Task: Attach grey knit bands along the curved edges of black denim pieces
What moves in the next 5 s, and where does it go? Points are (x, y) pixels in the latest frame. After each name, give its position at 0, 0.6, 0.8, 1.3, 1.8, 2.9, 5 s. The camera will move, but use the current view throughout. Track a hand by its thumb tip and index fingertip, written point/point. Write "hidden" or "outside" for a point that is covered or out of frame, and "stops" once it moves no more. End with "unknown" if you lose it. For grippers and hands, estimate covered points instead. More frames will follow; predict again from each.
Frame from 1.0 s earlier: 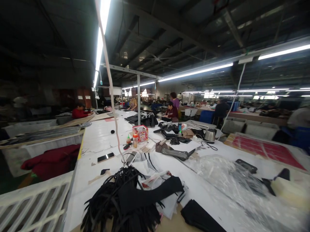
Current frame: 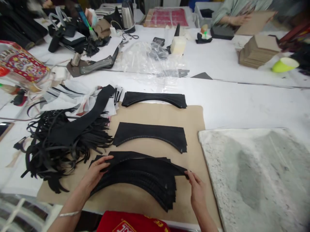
black arched denim piece: (145, 158) (149, 164) (150, 163) (149, 163) (151, 160) (153, 143) (152, 132)
left hand: (111, 163)/(113, 157) (115, 168)/(118, 161) (115, 168)/(118, 161) (117, 165)/(118, 162) (115, 160)/(114, 154) (115, 140)/(113, 141) (120, 134)/(118, 136)
right hand: (188, 171)/(185, 172) (191, 178)/(192, 176) (192, 178)/(192, 178) (188, 175)/(192, 174) (195, 179)/(197, 176) (191, 153)/(192, 155) unknown

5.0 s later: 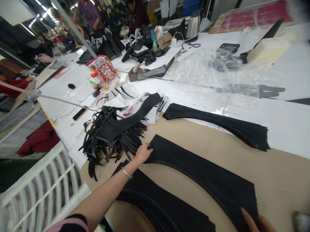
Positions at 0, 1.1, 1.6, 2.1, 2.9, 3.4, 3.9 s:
black arched denim piece: (162, 198) (162, 198) (162, 198) (162, 198) (162, 198) (162, 198) (167, 206)
left hand: (153, 149)/(150, 149) (183, 179)/(194, 176) (183, 180)/(195, 176) (185, 182)/(195, 176) (164, 158)/(168, 157) (164, 202)/(168, 198) (165, 211)/(168, 212)

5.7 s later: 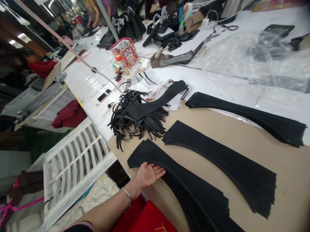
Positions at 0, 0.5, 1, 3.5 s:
black arched denim piece: (182, 175) (187, 178) (218, 154) (216, 153)
left hand: (153, 159)/(159, 163) (163, 157)/(159, 155) (178, 139)/(174, 137) (171, 136)/(170, 135)

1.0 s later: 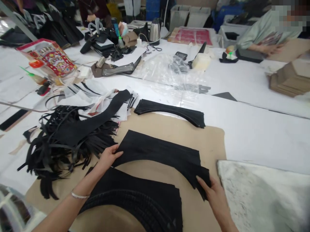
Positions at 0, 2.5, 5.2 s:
black arched denim piece: (162, 153) (163, 149) (167, 150)
stack of black arched denim pieces: (164, 147) (164, 147) (166, 153)
left hand: (126, 152)/(123, 151) (124, 149)/(123, 148) (126, 142)/(131, 134)
right hand: (200, 177)/(199, 172) (195, 171)/(201, 166) unknown

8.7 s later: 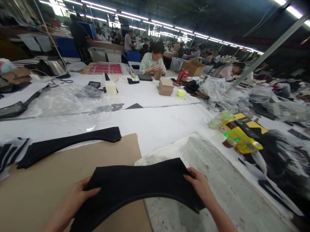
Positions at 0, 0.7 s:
black arched denim piece: (140, 182) (178, 153)
stack of black arched denim pieces: (140, 184) (178, 155)
right hand: (186, 175)/(184, 175) (199, 142)/(199, 142)

